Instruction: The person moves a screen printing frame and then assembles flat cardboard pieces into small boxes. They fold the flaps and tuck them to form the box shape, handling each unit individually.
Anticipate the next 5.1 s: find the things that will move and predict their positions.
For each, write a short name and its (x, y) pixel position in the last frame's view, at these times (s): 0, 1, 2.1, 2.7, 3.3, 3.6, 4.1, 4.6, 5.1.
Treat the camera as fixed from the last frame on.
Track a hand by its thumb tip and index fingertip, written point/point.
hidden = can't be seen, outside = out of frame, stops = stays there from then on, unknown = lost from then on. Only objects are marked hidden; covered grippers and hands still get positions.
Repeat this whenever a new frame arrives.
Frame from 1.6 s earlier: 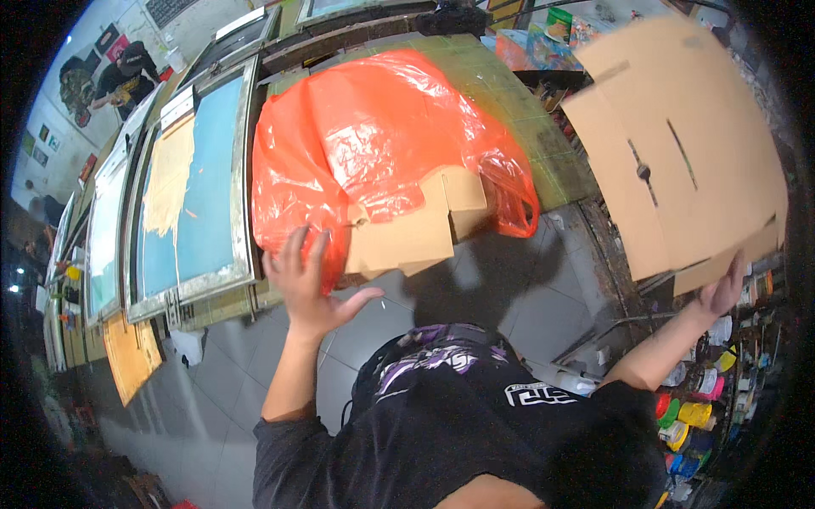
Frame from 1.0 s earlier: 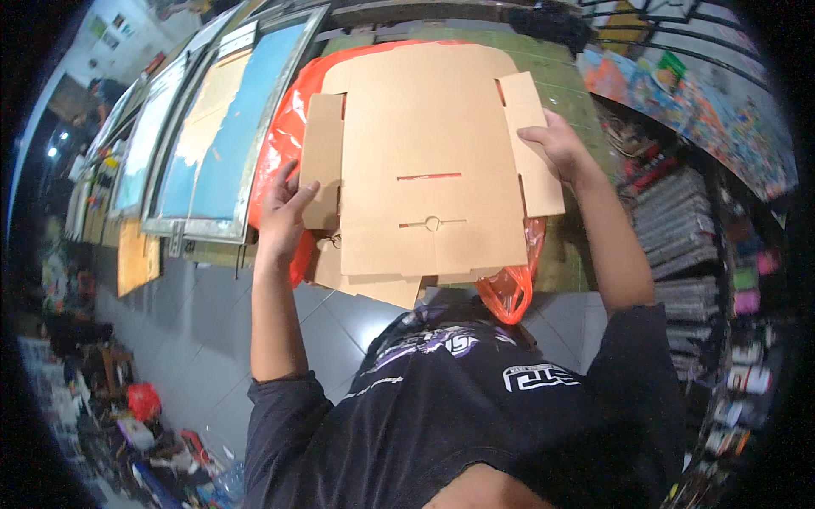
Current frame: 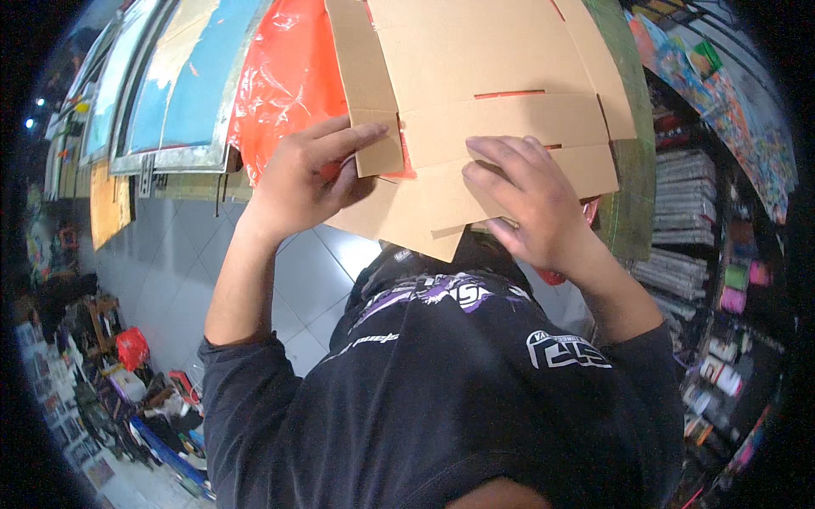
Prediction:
brown cardboard folding box: (490, 76) (469, 25) (452, 42) (463, 23) (476, 5) (483, 8) (489, 15) (494, 39) (474, 46)
left hand: (353, 168)/(381, 127) (349, 96)/(361, 83) (393, 105)/(412, 102) (415, 98)/(422, 87) (416, 84)/(416, 43) (437, 95)/(442, 54) (412, 86)/(426, 54) (437, 113)/(424, 105) (376, 12)/(374, 3)
right hand: (491, 215)/(478, 180) (471, 55)/(473, 36) (502, 99)/(509, 87) (479, 32)/(496, 22) (453, 18)/(473, 34) (457, 47)/(489, 59) (563, 88)/(555, 57) (549, 105)/(545, 98) (547, 134)/(548, 124)

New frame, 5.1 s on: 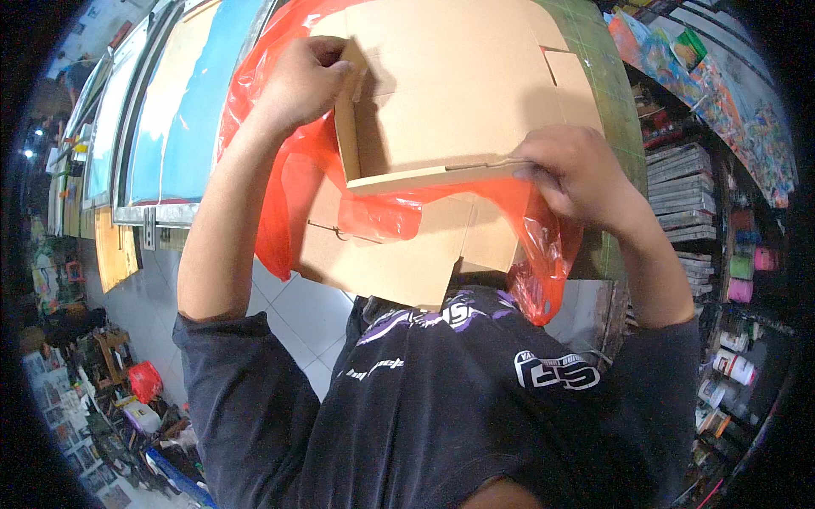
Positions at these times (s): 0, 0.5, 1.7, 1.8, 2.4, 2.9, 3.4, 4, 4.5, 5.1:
brown cardboard folding box: (452, 92) (461, 101) (465, 89) (466, 92) (480, 84) (499, 92) (502, 92) (512, 112) stops
left hand: (351, 62)/(350, 50) (368, 77)/(380, 71) (374, 82)/(380, 72) (375, 86)/(381, 76) (441, 173)/(414, 64) (416, 178)/(420, 72) (397, 175)/(423, 69) (391, 180)/(441, 86) (386, 185)/(441, 91) (398, 174)/(440, 77)
right hand: (530, 176)/(531, 166) (530, 172)/(526, 158) (531, 175)/(525, 160) (529, 176)/(529, 166) (521, 174)/(512, 158) (604, 153)/(612, 134) (599, 218)/(605, 182) (662, 159)/(643, 144) (614, 197)/(614, 182) (586, 195)/(596, 155)

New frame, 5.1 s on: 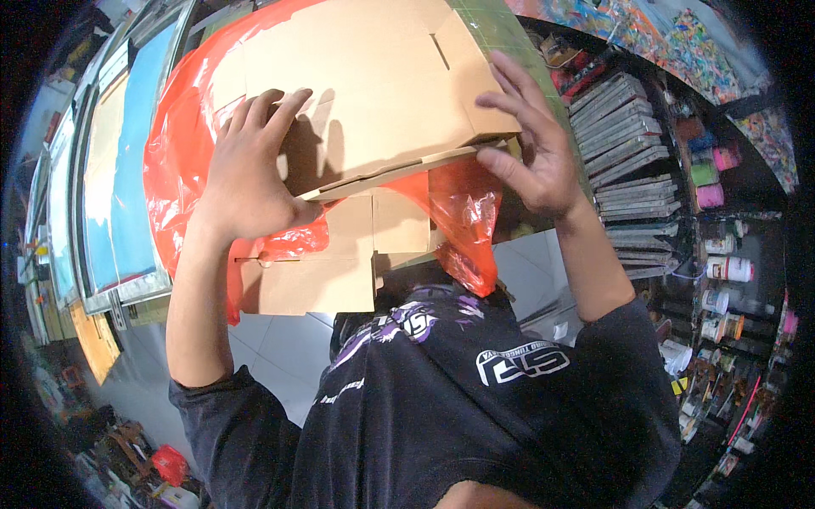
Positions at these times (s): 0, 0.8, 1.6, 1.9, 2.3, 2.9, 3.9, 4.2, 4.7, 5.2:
brown cardboard folding box: (382, 95) (370, 95) (352, 113) (353, 122) (353, 125) (342, 141) (347, 159) (346, 165) (348, 168) (340, 160)
left hand: (297, 194)/(305, 92) (310, 195)/(276, 81) (258, 116)/(278, 97) (256, 118)/(279, 107) (225, 79)/(209, 104) (205, 52)/(204, 46) (218, 150)/(190, 120) (213, 172)/(210, 131) (196, 187)/(218, 150) (151, 196)/(192, 128)
right hand: (483, 149)/(477, 106) (429, 65)/(411, 45) (434, 76)/(424, 77) (437, 81)/(429, 83) (440, 80)/(429, 82) (444, 90)/(426, 75) (448, 106)/(454, 109) (438, 135)/(456, 83) (477, 104)/(497, 59) (448, 150)/(470, 84)

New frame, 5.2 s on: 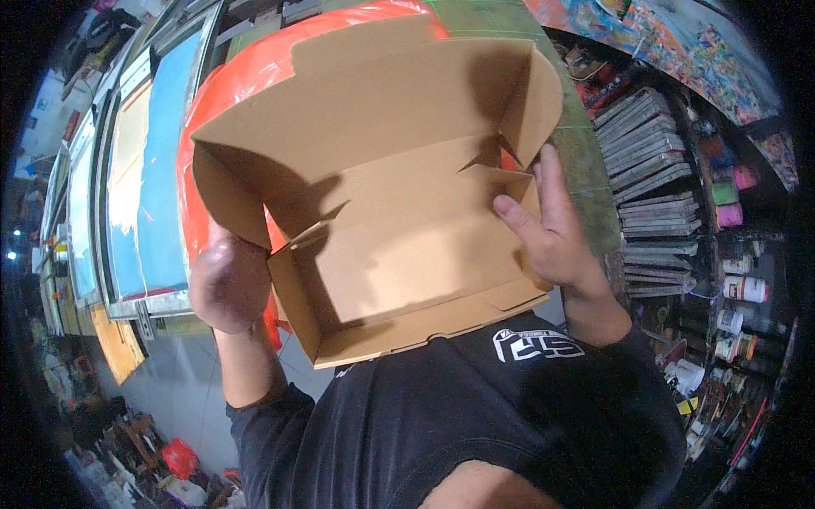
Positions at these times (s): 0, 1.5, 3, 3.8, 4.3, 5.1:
brown cardboard folding box: (395, 210) (387, 275) (391, 166) (384, 171) (409, 162) (378, 161)
left hand: (197, 238)/(234, 164) (279, 345)/(243, 237) (201, 167)/(230, 125) (253, 215)/(270, 178) (343, 231)/(329, 106) (283, 239)/(257, 110)
right hand: (495, 198)/(517, 128) (557, 222)/(550, 186) (560, 128)/(497, 63) (507, 173)/(482, 113) (483, 192)/(464, 117) (481, 206)/(458, 117)

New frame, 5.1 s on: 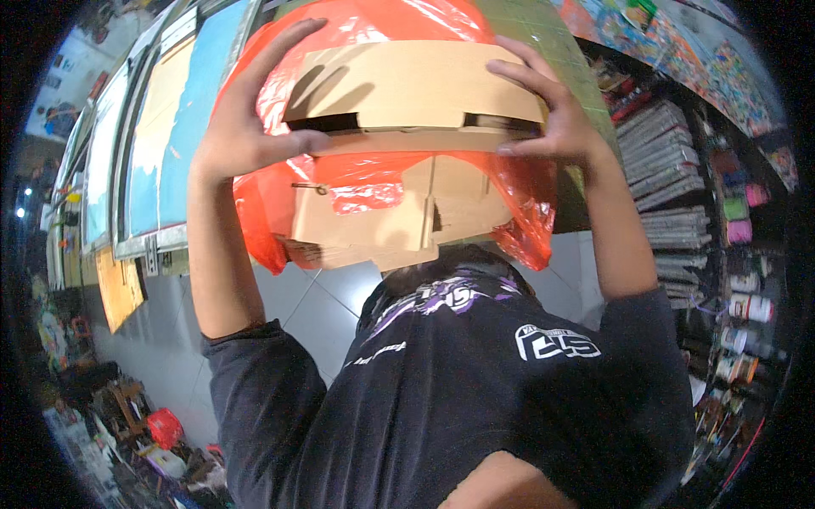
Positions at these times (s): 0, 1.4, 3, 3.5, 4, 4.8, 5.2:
brown cardboard folding box: (414, 99) (421, 71) (399, 73) (395, 72) (394, 70) (392, 73) (396, 66)
left hand: (322, 142)/(322, 31) (354, 148)/(286, 49) (392, 112)/(357, 70) (379, 109)/(371, 73) (369, 102)/(370, 81) (380, 112)/(374, 93) (367, 129)/(370, 94)
right hand: (503, 151)/(487, 68) (572, 94)/(511, 21) (451, 97)/(445, 53) (447, 94)/(441, 64) (447, 89)/(441, 68) (445, 107)/(439, 86) (459, 98)/(448, 66)

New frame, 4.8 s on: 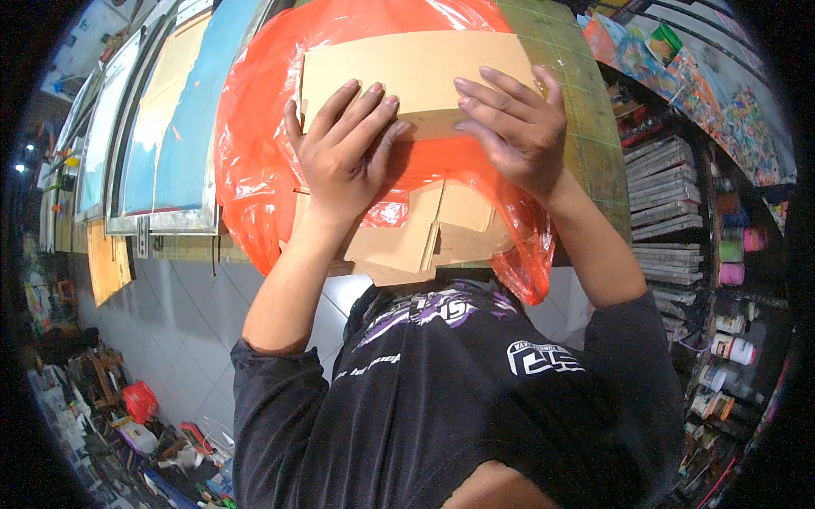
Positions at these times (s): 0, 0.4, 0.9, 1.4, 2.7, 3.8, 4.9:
brown cardboard folding box: (414, 84) (420, 78) (425, 67) (421, 57) (502, 99) (462, 37) (423, 83)
left hand: (396, 125)/(393, 104) (379, 139)/(388, 103) (316, 101)/(310, 85) (283, 81)/(299, 88) (458, 162)/(442, 61) (330, 76)/(330, 63) (357, 108)/(367, 86)
right hand: (464, 127)/(462, 105) (480, 120)/(476, 87) (527, 90)/(516, 78) (591, 55)/(547, 47) (576, 49)/(537, 58) (560, 70)/(588, 9) (433, 155)/(502, 81)

